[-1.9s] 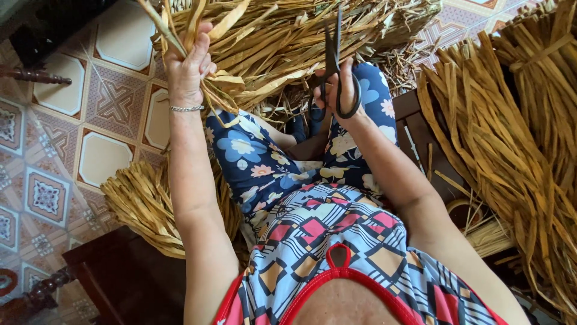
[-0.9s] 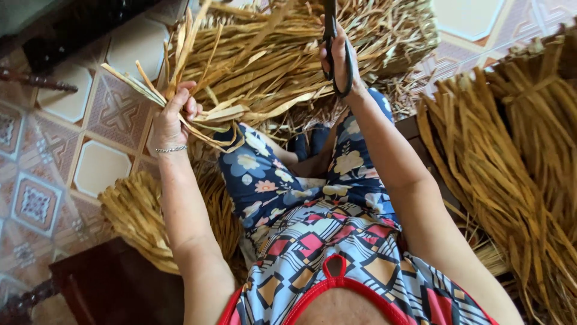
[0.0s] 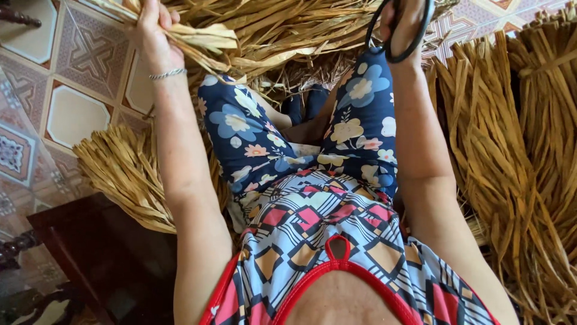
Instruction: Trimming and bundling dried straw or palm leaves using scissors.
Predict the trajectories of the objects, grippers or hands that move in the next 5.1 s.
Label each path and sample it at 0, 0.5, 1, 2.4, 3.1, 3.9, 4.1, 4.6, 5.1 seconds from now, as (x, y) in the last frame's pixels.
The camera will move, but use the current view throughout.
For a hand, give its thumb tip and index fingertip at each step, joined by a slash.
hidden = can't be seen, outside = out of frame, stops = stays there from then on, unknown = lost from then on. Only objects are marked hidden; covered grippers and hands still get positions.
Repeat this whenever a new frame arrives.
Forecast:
black scissors: (401, 18) (341, 44) (320, 59) (354, 46) (309, 32) (340, 33) (384, 22) (404, 49) (405, 60)
handful of dried straw strips: (162, 25) (245, 42) (259, 41) (208, 22) (212, 46) (221, 39) (212, 35) (306, 8) (319, 18)
left hand: outside (262, 25)/(258, 27) (267, 22)/(267, 27) (224, 10)/outside (225, 46)/(231, 21) (237, 34)/(242, 18) (219, 27)/(223, 8) (323, 8)/(316, 8) (324, 23)/(319, 19)
right hand: outside/(391, 17) (340, 29)/(328, 48) (328, 49)/(316, 55) (366, 37)/(334, 52) (330, 19)/(293, 38) (362, 31)/(323, 32) (408, 17)/(362, 19) (429, 45)/(384, 52) (425, 58)/(386, 63)

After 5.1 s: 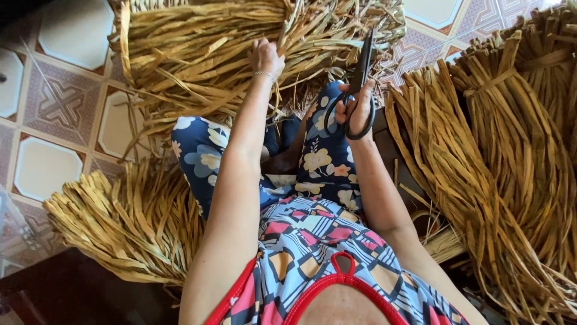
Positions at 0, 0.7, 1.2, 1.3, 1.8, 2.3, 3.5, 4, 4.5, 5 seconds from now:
black scissors: (358, 86) (296, 70) (305, 58) (308, 66) (281, 76) (269, 76) (312, 36) (283, 82) (275, 77) (281, 77)
handful of dried straw strips: (278, 50) (208, 66) (207, 62) (200, 61) (198, 63) (212, 43) (197, 59) (178, 49) (223, 40) (258, 39)
left hand: (283, 54)/(278, 51) (220, 55)/(221, 51) (216, 52)/(218, 51) (209, 48)/(212, 49) (215, 51)/(213, 51) (226, 35)/(226, 34) (203, 44)/(209, 51) (170, 20)/(183, 41) (236, 23)/(234, 40) (260, 42)/(255, 41)
right hand: (375, 84)/(342, 89) (309, 65)/(285, 74) (315, 50)/(290, 61) (319, 57)/(292, 68) (285, 71)/(271, 86) (268, 81)/(268, 84) (331, 27)/(298, 35) (293, 61)/(274, 83) (279, 70)/(269, 88) (292, 62)/(273, 86)

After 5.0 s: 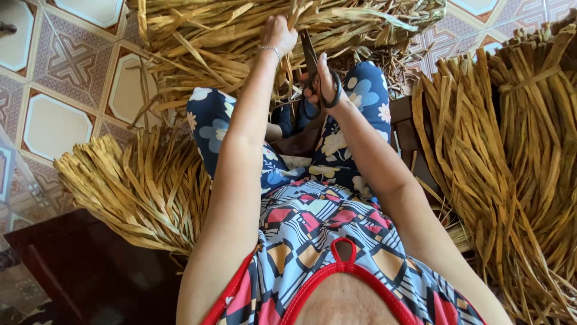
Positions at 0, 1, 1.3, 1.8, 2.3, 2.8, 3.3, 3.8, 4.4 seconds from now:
black scissors: (313, 69) (329, 51) (327, 24) (344, 10) (331, 22) (314, 20) (314, 23) (302, 33) (342, 107)
handful of dried straw strips: (290, 25) (239, 31) (238, 42) (230, 23) outside (275, 11) (278, 10) (262, 11) (208, 6)
left hand: (293, 29)/(287, 27) (255, 20)/(253, 20) (256, 38)/(254, 33) (243, 12)/(250, 13) outside (296, 16)/outside (299, 11)/(301, 5) (285, 15)/(283, 8) outside
right hand: (327, 53)/(302, 77) (329, 48)/(316, 46) (325, 10)/(319, 11) (322, 1)/outside (299, 28)/outside (286, 40)/(302, 11) (296, 36)/outside (300, 58)/(308, 25) (353, 125)/(326, 101)

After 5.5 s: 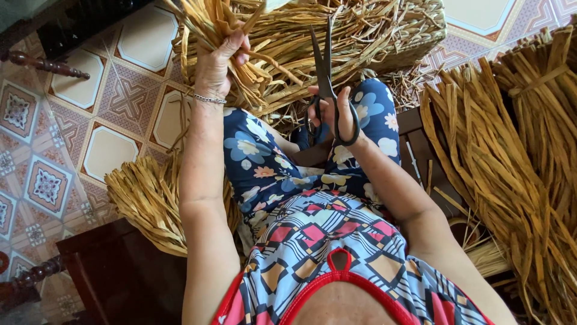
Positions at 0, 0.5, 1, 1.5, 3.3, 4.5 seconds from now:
black scissors: (326, 88) (346, 64) (358, 67) (339, 75) (354, 58) (285, 78)
handful of dried straw strips: (225, 47) (220, 58) (237, 63) (247, 68) (212, 53) (281, 63)
left hand: (241, 32)/(242, 30) (234, 46)/(236, 46) (252, 57)/(261, 57) (265, 67)/(272, 68) (218, 42)/(209, 39) (299, 56)/(300, 53)
right hand: (350, 88)/(309, 88) (370, 62)/(327, 67) (372, 74)/(350, 56) (346, 79)/(329, 63) (337, 51)/(347, 45) (295, 79)/(295, 65)

